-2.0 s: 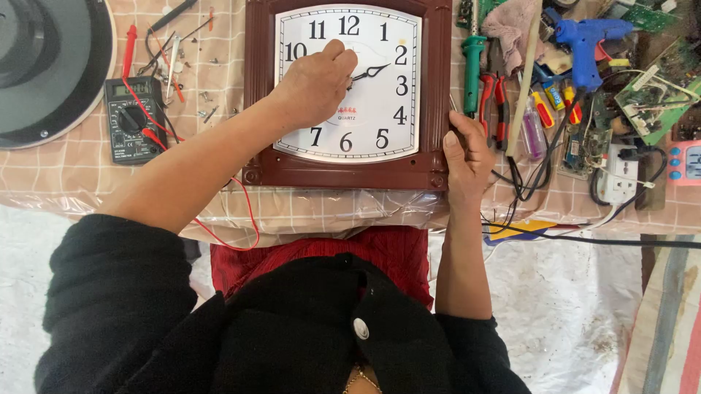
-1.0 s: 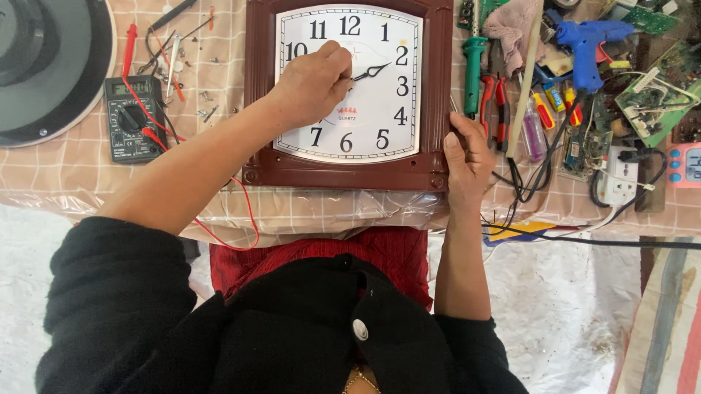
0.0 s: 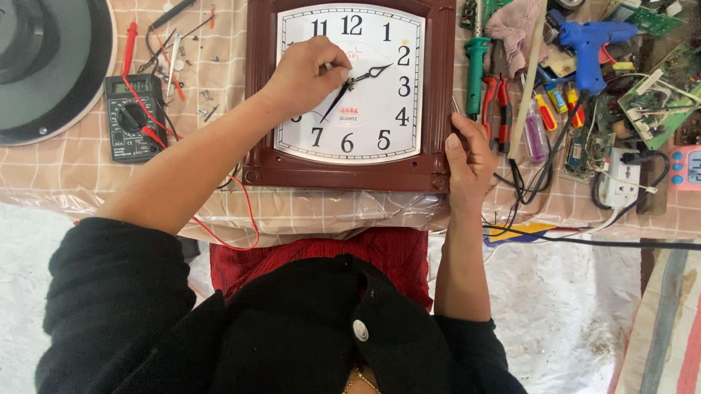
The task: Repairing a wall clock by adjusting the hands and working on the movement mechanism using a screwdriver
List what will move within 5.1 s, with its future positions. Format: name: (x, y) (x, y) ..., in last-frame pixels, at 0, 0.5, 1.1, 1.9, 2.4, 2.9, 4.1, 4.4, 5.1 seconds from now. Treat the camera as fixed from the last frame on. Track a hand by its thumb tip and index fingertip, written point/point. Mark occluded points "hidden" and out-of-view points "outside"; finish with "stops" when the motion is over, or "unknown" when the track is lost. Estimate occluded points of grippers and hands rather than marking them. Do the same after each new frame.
left hand: (343, 70)/(348, 73) (345, 77)/(342, 81) (353, 83)/(331, 75) (348, 75)/(336, 72) (346, 74)/(339, 79) (346, 77)/(339, 83) (336, 78)/(341, 84) (337, 78)/(345, 83) (346, 79)/(340, 82)

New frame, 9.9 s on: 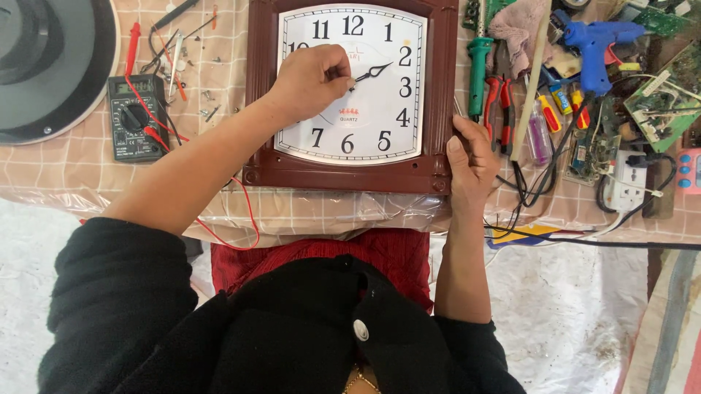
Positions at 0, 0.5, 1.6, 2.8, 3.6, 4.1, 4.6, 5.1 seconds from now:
black clock minute hand: hidden hidden hidden hidden (330, 79) (331, 88) (332, 97) (333, 105)
left hand: (349, 81)/(342, 84) (345, 81)/(345, 83) (345, 80)/(343, 85) (349, 82)/(344, 87) (346, 83)/(350, 85) (350, 81)/(348, 84) (348, 81)/(350, 84) (349, 87)/(358, 75)

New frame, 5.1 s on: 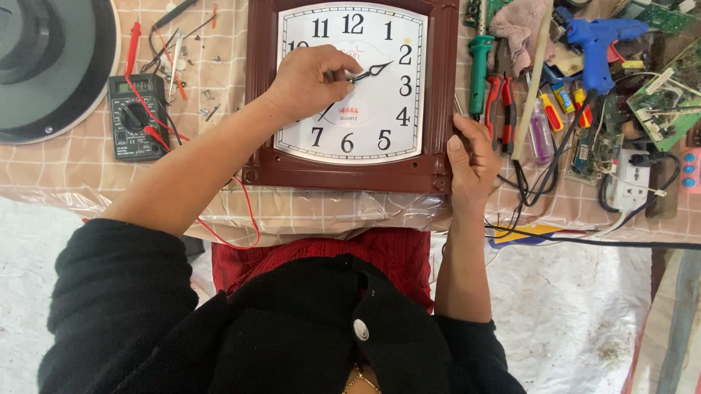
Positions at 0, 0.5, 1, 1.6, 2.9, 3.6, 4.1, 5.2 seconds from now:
left hand: (349, 86)/(358, 73) (348, 78)/(345, 84) (345, 78)/(349, 83) (341, 85)/(355, 75) (344, 88)/(353, 76) (346, 80)/(347, 84) (346, 88)/(355, 76) (349, 85)/(353, 79)

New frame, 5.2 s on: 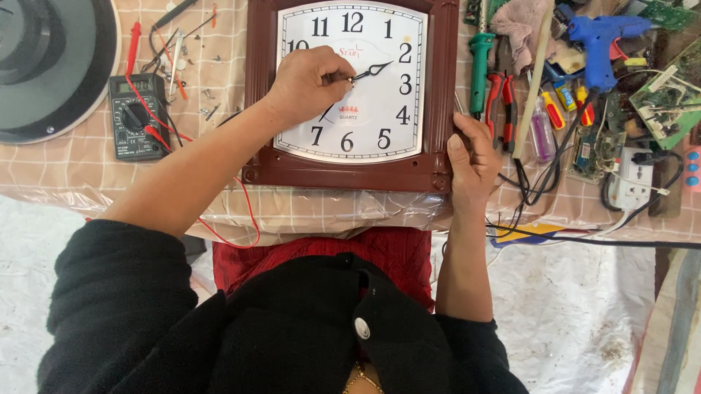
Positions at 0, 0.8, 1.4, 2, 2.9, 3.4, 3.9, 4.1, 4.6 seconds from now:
left hand: (348, 84)/(352, 77) (346, 78)/(347, 83) (343, 79)/(343, 86) (344, 79)/(345, 85) (340, 80)/(347, 78) (346, 76)/(344, 81) (344, 77)/(340, 84) (337, 76)/(335, 88) (337, 77)/(332, 84)

